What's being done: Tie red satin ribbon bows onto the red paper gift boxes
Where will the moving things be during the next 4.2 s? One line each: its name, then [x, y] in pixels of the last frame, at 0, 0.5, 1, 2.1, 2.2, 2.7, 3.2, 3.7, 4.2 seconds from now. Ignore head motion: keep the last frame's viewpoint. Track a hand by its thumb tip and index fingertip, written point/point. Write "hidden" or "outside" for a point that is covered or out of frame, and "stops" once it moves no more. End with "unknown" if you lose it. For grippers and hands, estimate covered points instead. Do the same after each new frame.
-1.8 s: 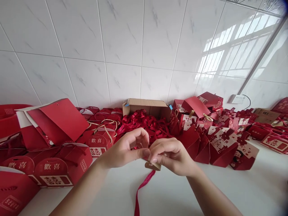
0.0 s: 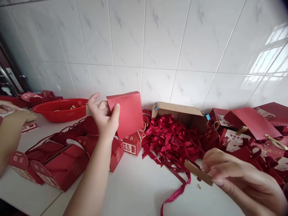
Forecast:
plain red paper gift box: [127, 114] hidden hidden hidden [204, 160] [200, 153] [208, 154] [189, 160] [188, 156]
tan handle strap: [198, 172] [186, 158] [183, 160] [192, 165] [192, 168] [184, 154] [181, 145] [151, 138] [161, 155]
left hand: [121, 106]/[103, 95] [162, 129]/[146, 103] [168, 136]/[167, 135] [177, 158]/[193, 157] [184, 166]/[195, 164] [187, 154]/[179, 144] [170, 149]/[164, 138] [142, 131]/[144, 125] [170, 153]/[173, 151]
right hand: [215, 181]/[215, 182] [189, 142]/[191, 140] [184, 148]/[185, 150] [193, 155]/[215, 139] [192, 159]/[208, 149] [192, 153]/[213, 155] [200, 147]/[224, 152] [181, 159]/[195, 160] [180, 161]/[195, 164]

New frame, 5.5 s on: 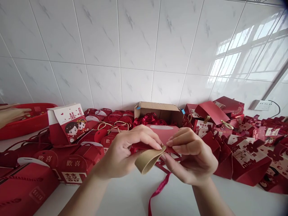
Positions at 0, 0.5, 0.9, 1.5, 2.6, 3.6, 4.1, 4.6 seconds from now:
plain red paper gift box: [160, 136] [157, 135] [159, 134] [162, 142] [147, 156] [158, 144] [152, 124] [152, 127]
tan handle strap: [148, 160] [150, 169] [149, 168] [150, 154] [157, 131] [152, 142] [156, 162] [157, 162]
left hand: [155, 153]/[162, 154] [158, 153]/[167, 160] [156, 153]/[166, 157] [151, 150]/[157, 143] [150, 138]/[152, 117] [151, 137]/[153, 123] [148, 143]/[153, 149] [151, 145]/[154, 152]
right hand: [164, 154]/[175, 158] [164, 154]/[161, 144] [165, 155]/[162, 147] [164, 151]/[167, 149] [157, 140]/[157, 139] [163, 138]/[157, 139] [164, 143]/[167, 142] [166, 144]/[163, 144]

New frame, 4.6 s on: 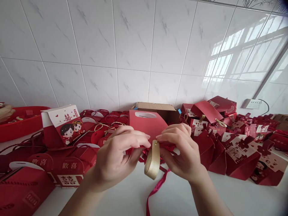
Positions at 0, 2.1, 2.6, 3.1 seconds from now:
red and white gift box with cartoon couple: [63, 127] [63, 127] [64, 127] [89, 114]
right hand: [162, 143]/[159, 143] [256, 104]/[272, 95] unknown

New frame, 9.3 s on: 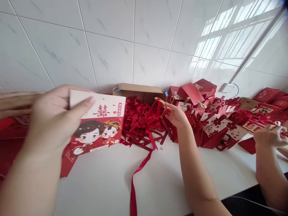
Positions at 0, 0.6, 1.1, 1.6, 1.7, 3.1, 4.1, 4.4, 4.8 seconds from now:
red and white gift box with cartoon couple: [94, 123] [124, 136] [118, 139] stops
tan handle strap: [161, 103] [150, 108] [148, 107] [144, 114] [142, 121] [140, 138] hidden hidden hidden
left hand: [102, 99]/[96, 96] [128, 122]/[126, 125] [142, 130]/[137, 125] [125, 118]/[126, 120] [122, 117]/[124, 119] [121, 135]/[127, 135] [122, 134]/[125, 140] [122, 131]/[123, 140] [120, 132]/[121, 136]
right hand: [165, 104]/[161, 105] [160, 102]/[161, 102] [152, 104]/[155, 103] [157, 105]/[161, 97] [155, 108]/[160, 98] [135, 141]/[130, 139] [139, 139]/[123, 148] [134, 142]/[120, 148] [132, 137]/[122, 141]

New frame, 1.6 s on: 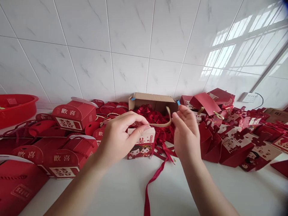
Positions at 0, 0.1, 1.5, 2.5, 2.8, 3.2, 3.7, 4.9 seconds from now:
tan handle strap: [164, 123] [162, 129] [163, 145] hidden hidden hidden hidden hidden
left hand: [147, 125]/[147, 127] [145, 125]/[146, 127] [147, 141]/[152, 141] [147, 140]/[150, 145] [147, 138]/[148, 146] [144, 138]/[146, 142] [146, 142]/[146, 150] [143, 128]/[139, 130]
right hand: [176, 115]/[179, 108] [174, 118]/[179, 109] [157, 147]/[155, 145] [160, 146]/[150, 153] [156, 149]/[147, 152] [154, 143]/[147, 147] [153, 146]/[145, 155] [158, 136]/[151, 141]

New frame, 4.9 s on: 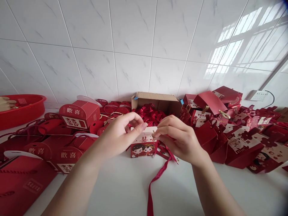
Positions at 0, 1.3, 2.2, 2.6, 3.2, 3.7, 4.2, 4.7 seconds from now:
red and white gift box with cartoon couple: [144, 143] [152, 138] [154, 138] [158, 136] [162, 129] [157, 139] [157, 139] [163, 138]
tan handle strap: hidden [152, 143] [148, 142] [150, 134] [149, 122] [122, 141] [147, 157] [142, 150]
left hand: [145, 127]/[141, 128] [149, 120]/[145, 117] [151, 126]/[148, 124] [152, 137]/[153, 133] [147, 125]/[141, 117] [115, 129]/[92, 116] [151, 146]/[152, 138] [148, 145]/[158, 142]
right hand: [161, 134]/[154, 139] [158, 133]/[162, 133] [157, 131]/[159, 130] [160, 134]/[174, 126] [165, 127]/[178, 128] [158, 145]/[169, 145] [155, 152]/[164, 151] [157, 149]/[167, 148]

